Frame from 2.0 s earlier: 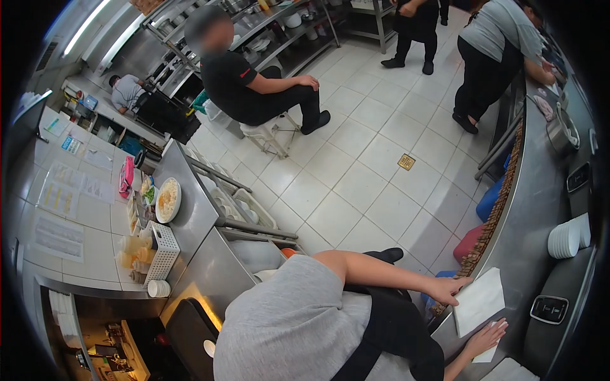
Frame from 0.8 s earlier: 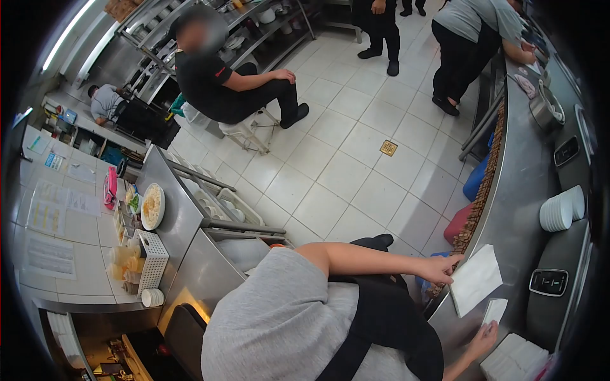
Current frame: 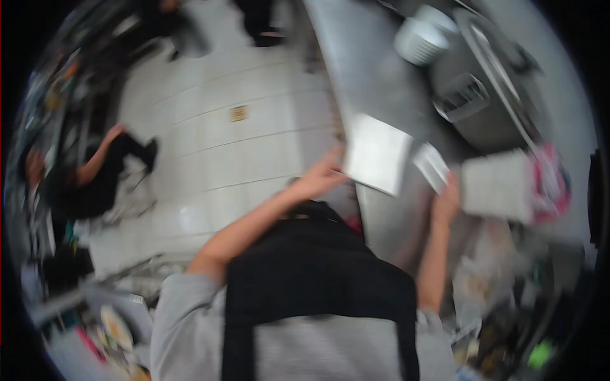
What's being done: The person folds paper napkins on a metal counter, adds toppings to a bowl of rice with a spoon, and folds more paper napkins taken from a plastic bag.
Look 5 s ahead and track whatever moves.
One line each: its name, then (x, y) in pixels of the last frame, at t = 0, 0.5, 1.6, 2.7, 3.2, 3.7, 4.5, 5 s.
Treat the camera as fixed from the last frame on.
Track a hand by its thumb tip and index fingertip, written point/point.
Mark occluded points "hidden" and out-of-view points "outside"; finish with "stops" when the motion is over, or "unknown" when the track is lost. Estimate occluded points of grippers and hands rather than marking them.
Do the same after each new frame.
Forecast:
left hand: (346, 176)/(343, 146) (341, 172)/(337, 145) (351, 168)/(347, 142) (362, 165)/(367, 160) (365, 160)/(367, 144) (364, 146)/(362, 116) (386, 175)/(398, 142) (343, 146)/(342, 139)
right hand: (447, 185)/(449, 171) (445, 186)/(449, 170) (405, 184)/(406, 168) (397, 181)/(399, 160) (400, 163)/(397, 161) (402, 151)/(402, 158) (379, 177)/(395, 155) (388, 172)/(385, 153)

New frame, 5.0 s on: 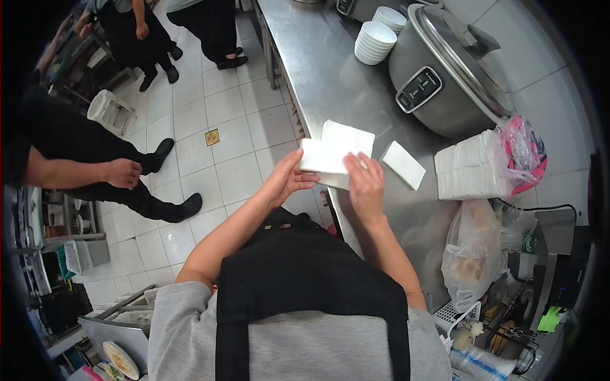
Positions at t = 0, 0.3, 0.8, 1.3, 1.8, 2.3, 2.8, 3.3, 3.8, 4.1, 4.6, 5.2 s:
white paper napkin: (332, 157) (356, 168) (405, 164) stops
left hand: (307, 156)/(307, 149) (344, 162)/(345, 136) (341, 155)/(345, 145) (335, 188)/(343, 172) (332, 185)/(338, 174) (334, 175)/(333, 172) (332, 185)/(335, 168) (326, 153)/(321, 134) (337, 150)/(341, 128) (358, 168)/(357, 138) (322, 185)/(328, 153) (332, 150)/(322, 118)
right hand: (354, 174)/(348, 157) (381, 170)/(382, 156) (417, 171)/(422, 164) (418, 171)/(430, 164) (421, 174)/(434, 165) (361, 187)/(362, 179) (357, 181)/(359, 178) (359, 150)/(365, 154) (359, 150)/(366, 155) (374, 157)/(376, 158) (353, 174)/(351, 153) (380, 170)/(382, 157)

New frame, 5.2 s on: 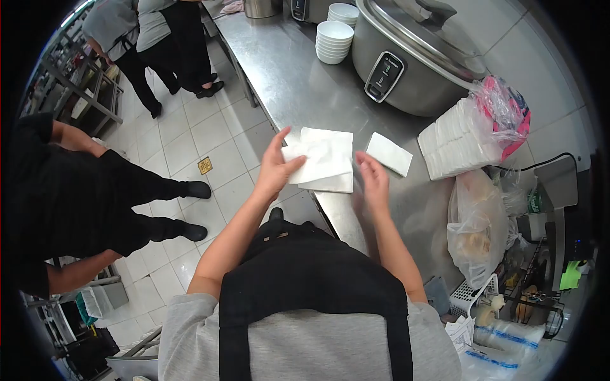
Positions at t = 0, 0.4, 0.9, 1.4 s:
white paper napkin: (317, 160) (396, 146) (391, 153) (389, 151)
left hand: (306, 157)/(291, 128) (316, 156)/(312, 136) (315, 178)/(318, 161) (315, 184)/(313, 176)
right hand: (358, 165)/(358, 152) (407, 150)/(412, 140) (402, 158)/(407, 146) (403, 155)/(410, 140)

